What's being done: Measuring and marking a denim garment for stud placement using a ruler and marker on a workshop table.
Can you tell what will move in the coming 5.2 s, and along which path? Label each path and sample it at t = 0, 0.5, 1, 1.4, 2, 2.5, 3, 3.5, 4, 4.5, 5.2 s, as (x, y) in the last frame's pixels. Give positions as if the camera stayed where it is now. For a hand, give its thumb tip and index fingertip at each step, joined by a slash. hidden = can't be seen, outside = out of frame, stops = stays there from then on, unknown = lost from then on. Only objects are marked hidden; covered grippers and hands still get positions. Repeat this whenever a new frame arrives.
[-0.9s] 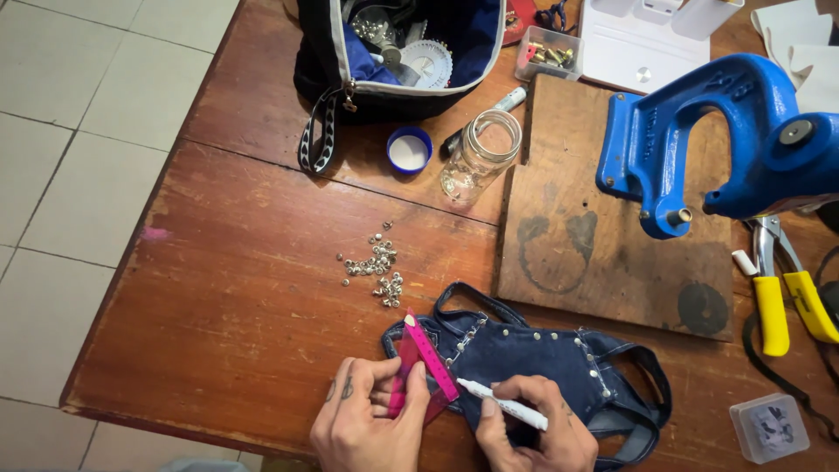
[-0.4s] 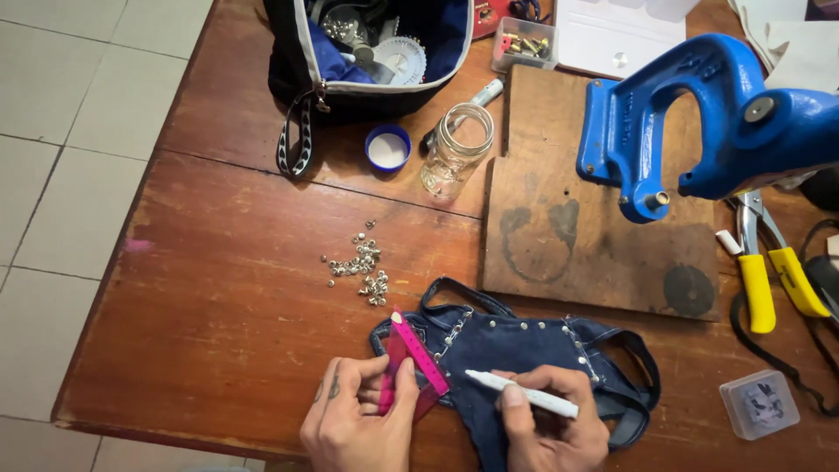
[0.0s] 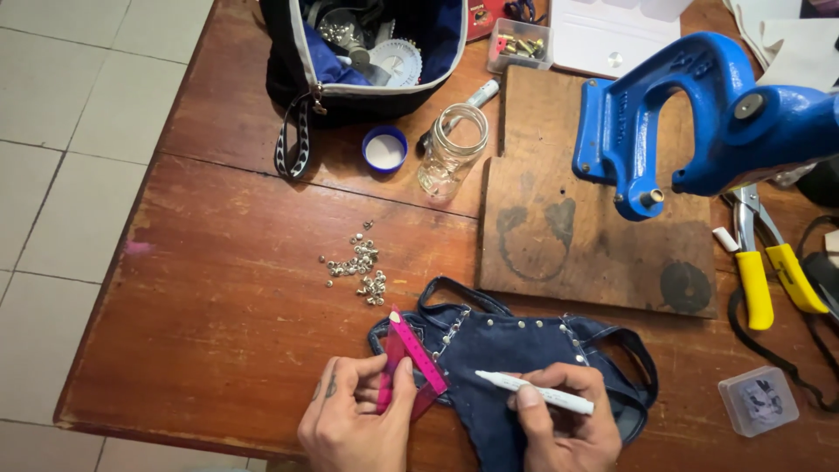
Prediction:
pink triangular ruler: (409, 363) (418, 377) (418, 370) (419, 372) (417, 373) (417, 377) (416, 375) (421, 385) (427, 389) stops
white marker pen: (535, 391) (532, 380) (531, 381) (528, 380) (513, 394) (501, 400) (556, 404) (545, 402) (542, 400) (538, 402) (531, 409)
left hand: (407, 358)/(382, 361) (415, 373)/(393, 377) (418, 370)/(396, 371) (421, 372)/(398, 372) (418, 372)/(394, 374) (416, 376)/(392, 377) (415, 376)/(391, 378) (418, 383)/(397, 384) (423, 387)/(401, 388) stops
right hand: (527, 382)/(539, 377) (527, 377)/(539, 369) (523, 378)/(534, 370) (521, 377)/(532, 369) (503, 388)/(512, 383) (489, 392)/(501, 386) (543, 393)/(548, 396) (539, 390)/(546, 389) (535, 389)/(543, 388) (529, 392)/(539, 391) (522, 400)/(530, 398)

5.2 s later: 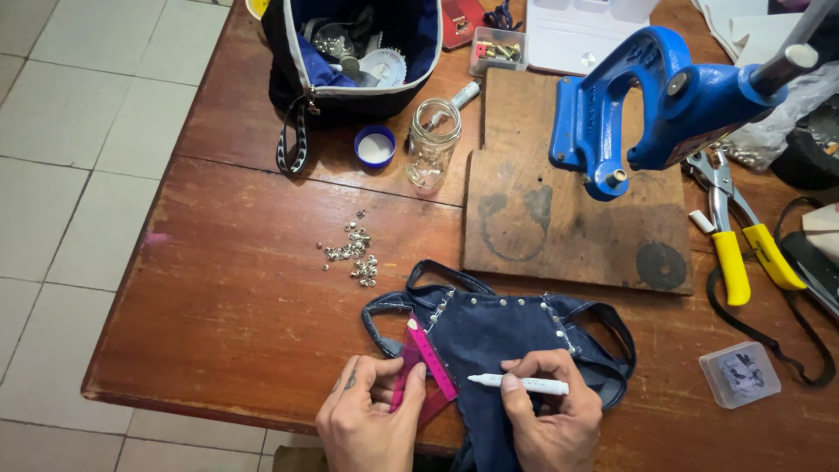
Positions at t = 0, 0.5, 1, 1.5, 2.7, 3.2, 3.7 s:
pink triangular ruler: (422, 372) (423, 373) (421, 374) (418, 377) hidden (354, 345) (354, 345)
white marker pen: (519, 383) (506, 388) (501, 388) (544, 386) outside hidden hidden
left hand: (419, 369)/(397, 369) (419, 368)/(398, 368) (418, 369)/(397, 369) (411, 371)/(394, 365) outside (383, 316)/(386, 287) (737, 294)/(764, 275)
right hand: (510, 375)/(518, 373) (495, 380)/(507, 375) (487, 381)/(501, 376) (534, 378)/(540, 373) outside unknown

